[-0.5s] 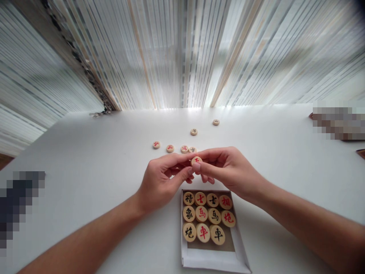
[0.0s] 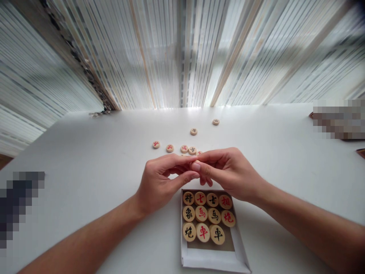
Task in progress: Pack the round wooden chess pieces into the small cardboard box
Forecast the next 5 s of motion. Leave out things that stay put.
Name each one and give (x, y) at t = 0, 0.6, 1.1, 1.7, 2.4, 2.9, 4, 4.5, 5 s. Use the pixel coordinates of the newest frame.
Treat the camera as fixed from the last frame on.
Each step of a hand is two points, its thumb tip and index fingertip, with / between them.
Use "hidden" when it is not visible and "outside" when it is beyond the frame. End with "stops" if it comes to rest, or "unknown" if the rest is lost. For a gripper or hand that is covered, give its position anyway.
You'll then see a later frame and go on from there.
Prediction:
left hand: (200, 177)/(206, 160) (189, 166)/(194, 157) (192, 165)/(193, 157) (192, 166)/(191, 154) (193, 164)/(191, 156) (196, 172)/(197, 153) (197, 175)/(203, 158) (199, 175)/(203, 160) (194, 166)/(201, 158)
right hand: (188, 174)/(185, 169) (194, 165)/(182, 160) (194, 163)/(188, 157) (191, 169)/(189, 152) (191, 168)/(184, 158) (190, 163)/(193, 176) (192, 179)/(196, 172) (189, 174)/(200, 175) (188, 183)/(191, 171)

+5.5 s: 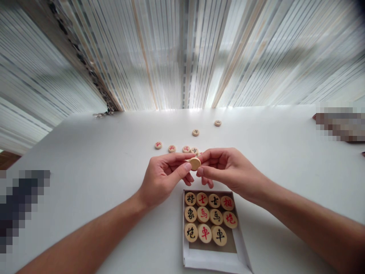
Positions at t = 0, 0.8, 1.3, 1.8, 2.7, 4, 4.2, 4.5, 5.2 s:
round wooden chess piece with red 兵 character: (194, 164) (195, 161) (194, 160) (198, 164) (239, 236) (232, 231) (233, 233) (232, 237) (232, 237)
left hand: (194, 164)/(200, 158) (199, 169)/(197, 157) (198, 169)/(194, 155) (199, 171)/(200, 159) (198, 177)/(204, 176) (198, 177)/(205, 176) (199, 177)/(205, 176) (184, 158)/(190, 159) (179, 158)/(183, 161)
right hand: (190, 179)/(192, 169) (193, 169)/(187, 159) (193, 172)/(190, 157) (200, 172)/(198, 168) (248, 246)/(246, 244) (240, 238)/(234, 246) (244, 241)/(234, 246) (239, 205)/(237, 212) (205, 161)/(203, 153)

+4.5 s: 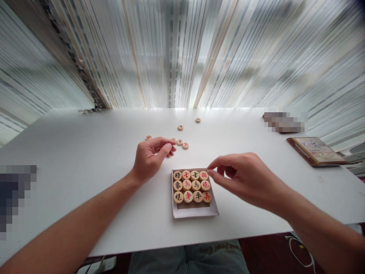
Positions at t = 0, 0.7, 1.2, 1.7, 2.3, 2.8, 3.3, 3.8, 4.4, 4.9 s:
round wooden chess piece with red 兵 character: (185, 145) (185, 145) (185, 145) hidden hidden (185, 144) (178, 145) (177, 142) (174, 145) (174, 147)
left hand: (171, 144)/(176, 146) (167, 146)/(171, 149) (174, 155)/(176, 161) (147, 137)/(152, 132) (149, 141)/(149, 136) (158, 141)/(163, 139) (175, 144)/(176, 146) (175, 145)/(176, 146) (175, 145)/(176, 147) (180, 147)/(178, 148)
right hand: (209, 171)/(209, 178) (188, 149)/(187, 145) (176, 143)/(171, 134) (179, 144)/(171, 138) (185, 143)/(176, 138) (187, 149)/(185, 144) (178, 151)/(181, 147) (174, 148)/(176, 146) (174, 146)/(175, 144) (175, 150)/(176, 146)

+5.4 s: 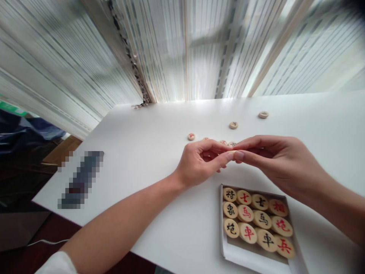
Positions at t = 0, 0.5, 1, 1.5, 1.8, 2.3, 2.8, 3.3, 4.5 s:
left hand: (245, 160)/(235, 155) (242, 153)/(240, 154) (236, 151)/(232, 152) (239, 152)/(232, 144) (246, 162)/(234, 148) (243, 160)/(235, 152) (235, 151)/(231, 143) (238, 152)/(234, 148) (231, 156)/(233, 147)
right hand: (232, 159)/(232, 150) (237, 153)/(236, 151) (239, 149)/(233, 147) (237, 152)/(228, 142) (237, 157)/(227, 143) (236, 160)/(231, 151) (236, 149)/(227, 141) (233, 161)/(228, 151) (233, 161)/(235, 149)

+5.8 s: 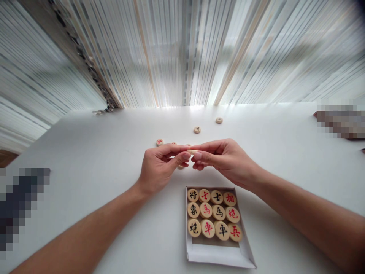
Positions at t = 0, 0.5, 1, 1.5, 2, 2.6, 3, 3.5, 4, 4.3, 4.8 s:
round wooden chess piece with red 兵 character: (193, 152) (193, 154) (195, 158) (195, 157) (192, 155) (192, 155) (195, 159) (223, 174) (246, 225) (242, 233) (238, 233)
left hand: (196, 157)/(192, 150) (197, 163)/(196, 147) (201, 169)/(202, 154) (200, 164)/(201, 149) (198, 161)/(197, 150) (193, 159)/(192, 153) (193, 161)/(195, 155) (195, 165)/(200, 160) (193, 163)/(198, 160) stops
right hand: (192, 157)/(184, 148) (193, 157)/(190, 163) (190, 159)/(196, 168) (191, 166)/(195, 164) (191, 167)/(188, 161) (189, 169)/(187, 153) (190, 168)/(192, 160) (220, 183)/(223, 176) (251, 232)/(247, 228) (250, 240)/(245, 237) (243, 237)/(241, 236)

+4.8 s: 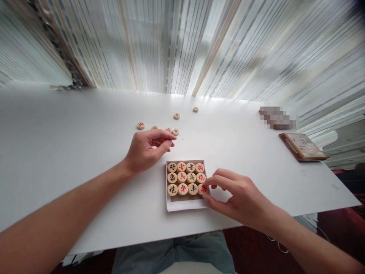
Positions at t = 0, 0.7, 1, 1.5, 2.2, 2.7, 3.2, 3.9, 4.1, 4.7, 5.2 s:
left hand: (172, 142)/(176, 140) (138, 116)/(144, 115) (150, 126)/(154, 125) (155, 129)/(157, 128) (154, 132)/(160, 130) (155, 132)/(160, 130) (160, 133)/(163, 131) (173, 133)/(173, 138) (172, 131)/(173, 133) (173, 134)/(172, 131) (172, 130)/(172, 129)
right hand: (206, 191)/(205, 192) (189, 106)/(188, 110) (181, 124)/(179, 123) (182, 132)/(175, 128) (182, 135)/(173, 128) (173, 140)/(173, 131) (173, 138)/(178, 135) (165, 139)/(170, 137) (167, 136)/(170, 133) (169, 135)/(170, 131) (171, 131)/(169, 127)

